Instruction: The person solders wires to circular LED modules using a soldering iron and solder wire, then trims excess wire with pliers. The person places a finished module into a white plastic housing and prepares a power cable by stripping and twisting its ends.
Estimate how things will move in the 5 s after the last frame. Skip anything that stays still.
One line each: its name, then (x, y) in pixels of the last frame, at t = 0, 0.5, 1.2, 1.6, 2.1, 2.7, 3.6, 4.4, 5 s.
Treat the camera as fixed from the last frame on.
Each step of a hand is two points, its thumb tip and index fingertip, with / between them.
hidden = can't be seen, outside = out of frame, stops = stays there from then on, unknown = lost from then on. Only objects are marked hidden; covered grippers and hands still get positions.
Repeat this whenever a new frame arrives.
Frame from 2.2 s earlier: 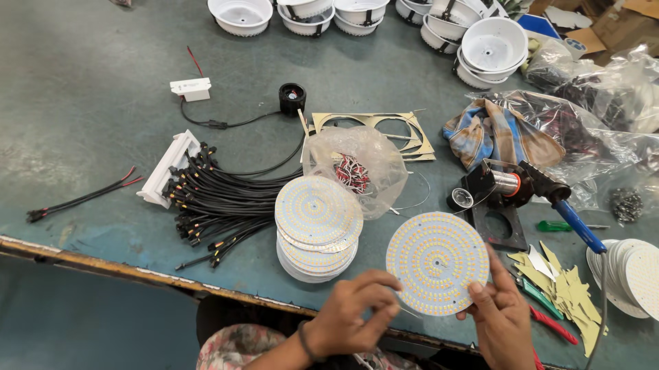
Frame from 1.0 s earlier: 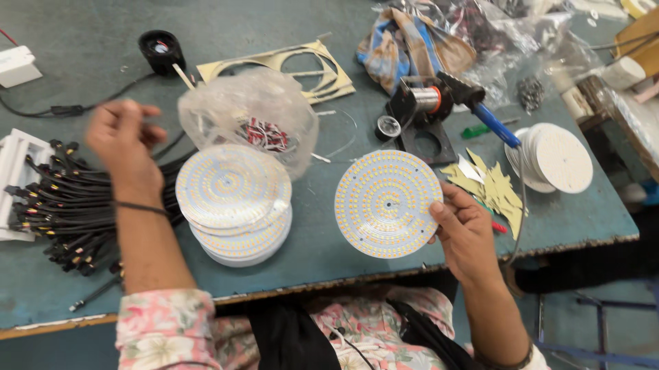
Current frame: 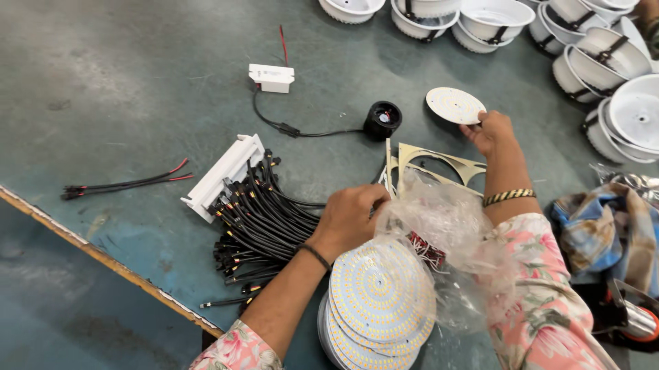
round LED board: (379, 285) (379, 285) (379, 285) (388, 293) (375, 296) (395, 283) outside outside outside
stack of round LED boards: (377, 310) (377, 310) (377, 310) (373, 319) (370, 320) (368, 330) stops
left hand: (388, 206)/(383, 204) (392, 204)/(388, 203) (348, 182)/(350, 187) (388, 228)/(383, 234) (308, 266)/(314, 267) (320, 331)/(324, 323) outside outside outside
right hand: (469, 96)/(467, 93) (476, 68)/(461, 66) (368, 369)/(385, 299) (333, 353)/(347, 311) (408, 322)/(427, 294) (426, 292)/(449, 267) outside outside outside

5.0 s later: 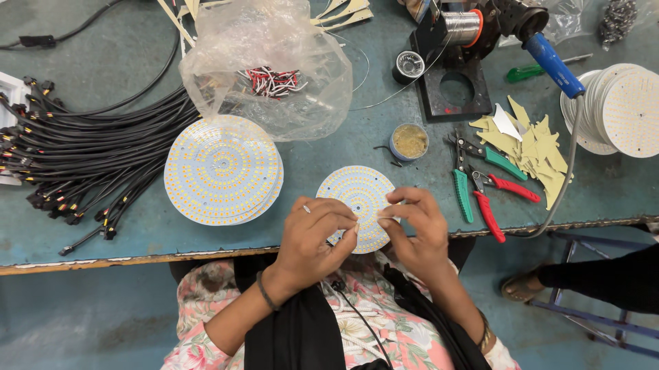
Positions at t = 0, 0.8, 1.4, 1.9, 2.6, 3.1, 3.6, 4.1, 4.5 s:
small blue flux tin: (409, 142) (409, 142) (409, 142) (390, 195) (385, 204) (397, 200) (409, 142) stops
short piece of solder wire: (368, 221) (366, 219) (370, 210) (373, 201) (378, 208) (367, 209) hidden hidden hidden
left hand: (354, 228)/(349, 228) (353, 226)/(351, 221) (344, 205)/(340, 202) (357, 212)/(354, 207) (366, 217)/(362, 212) (353, 218)/(350, 213) (336, 205)/(334, 202) (334, 211)/(332, 207) (332, 213)/(331, 208)
right hand: (378, 220)/(387, 207) (380, 219)/(384, 209) (389, 162)/(436, 110) (375, 219)/(431, 170) (372, 228)/(425, 181) (381, 224)/(437, 174) (398, 164)/(445, 99) (535, 120)/(569, 108) (539, 50)/(567, 32)

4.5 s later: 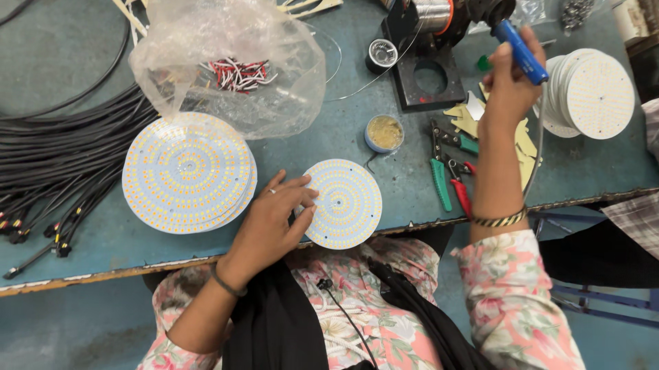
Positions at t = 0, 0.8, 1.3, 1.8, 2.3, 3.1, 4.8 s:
round LED board: (339, 202) (339, 202) (339, 202) (334, 220) (330, 206) stops
blue soldering iron: (513, 43) (554, 221) (440, 224) (388, 206) (389, 205) (508, 189) (583, 180)
left hand: (311, 210)/(310, 204) (311, 215)/(305, 213) (307, 222)/(305, 213) (319, 256)/(316, 245) (307, 224)/(307, 213) (331, 202)/(329, 194) unknown
right hand: (505, 37)/(530, 20) (582, 225)/(571, 218) (439, 250)/(445, 225) (379, 217)/(384, 215) (374, 217)/(380, 210) (519, 183)/(501, 183) (597, 172)/(587, 173)

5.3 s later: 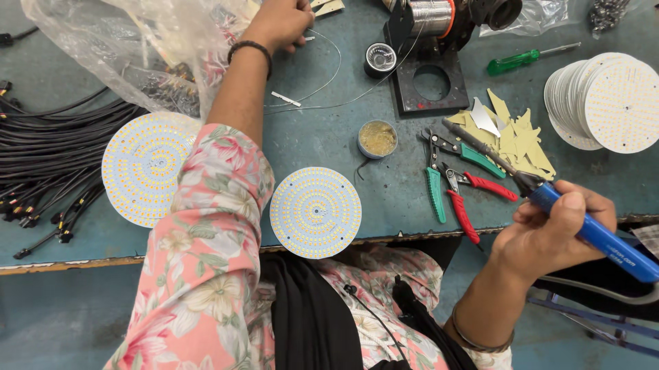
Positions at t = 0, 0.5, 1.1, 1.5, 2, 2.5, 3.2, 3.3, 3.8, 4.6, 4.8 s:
blue soldering iron: (553, 202) (583, 218) (542, 269) (518, 302) (495, 304) (492, 297) stops
long curved piece of solder wire: (339, 59) (325, 69) (381, 208) (378, 192) (377, 189) stops
left hand: (331, 5)/(327, 12) outside (333, 219)/(328, 212) (338, 208)/(333, 201) stops
right hand: (579, 199)/(561, 199) (617, 223)/(600, 215) (568, 270)/(548, 268) (529, 306)/(532, 294) (505, 310)/(512, 295) (493, 299)/(502, 283) (493, 296)/(502, 280) (499, 302)/(507, 288) (490, 294)/(496, 279) stops

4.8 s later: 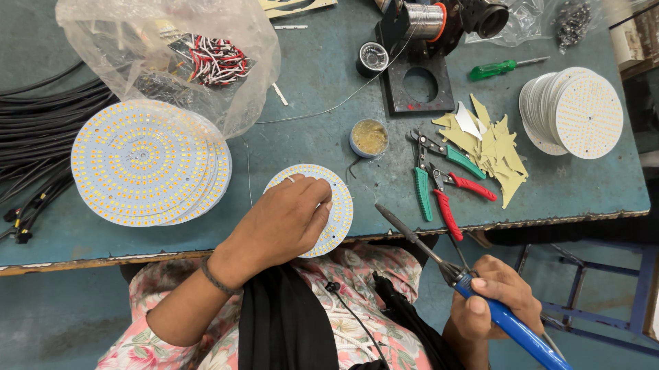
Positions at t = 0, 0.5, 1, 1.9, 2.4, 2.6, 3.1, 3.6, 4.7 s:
blue soldering iron: (474, 291) (471, 285) (494, 233) (480, 243) (459, 252) (446, 252) (437, 248) (421, 246) (429, 244)
long curved piece of solder wire: (367, 187) (366, 188) (346, 163) (314, 121) stops
left hand: (328, 208)/(323, 199) (330, 209)/(324, 200) (302, 104)/(296, 96) (290, 220)/(287, 213) (302, 220)/(300, 214) stops
right hand: (478, 292)/(483, 278) (476, 288)/(480, 271) (511, 222)/(495, 238) (493, 240)/(490, 238) (467, 246)/(475, 243) (452, 246)/(459, 245) (439, 241)/(449, 240) (420, 241)/(427, 233) (429, 236)/(436, 234)

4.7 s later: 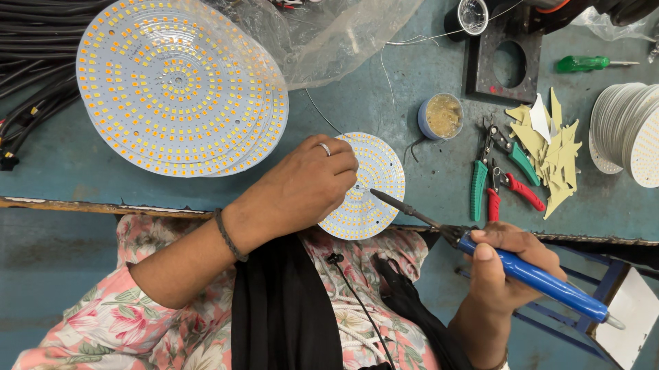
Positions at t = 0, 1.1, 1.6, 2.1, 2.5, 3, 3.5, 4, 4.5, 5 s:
left hand: (340, 190)/(344, 184) (346, 188)/(347, 175) (347, 186)/(347, 175) (351, 188)/(348, 175) (351, 188)/(348, 175) (352, 187)/(349, 176) (351, 188)/(349, 176) (354, 186)/(350, 176) (358, 183)/(354, 172) (357, 183)/(355, 172)
right hand: (483, 242)/(484, 237) (478, 238)/(479, 232) (475, 234)/(476, 229) (474, 232)/(476, 229) (480, 231)/(484, 227) (474, 230)/(479, 229) (484, 231)/(487, 230) (476, 230)/(484, 229) (484, 231)/(488, 230) (474, 229)/(495, 233)

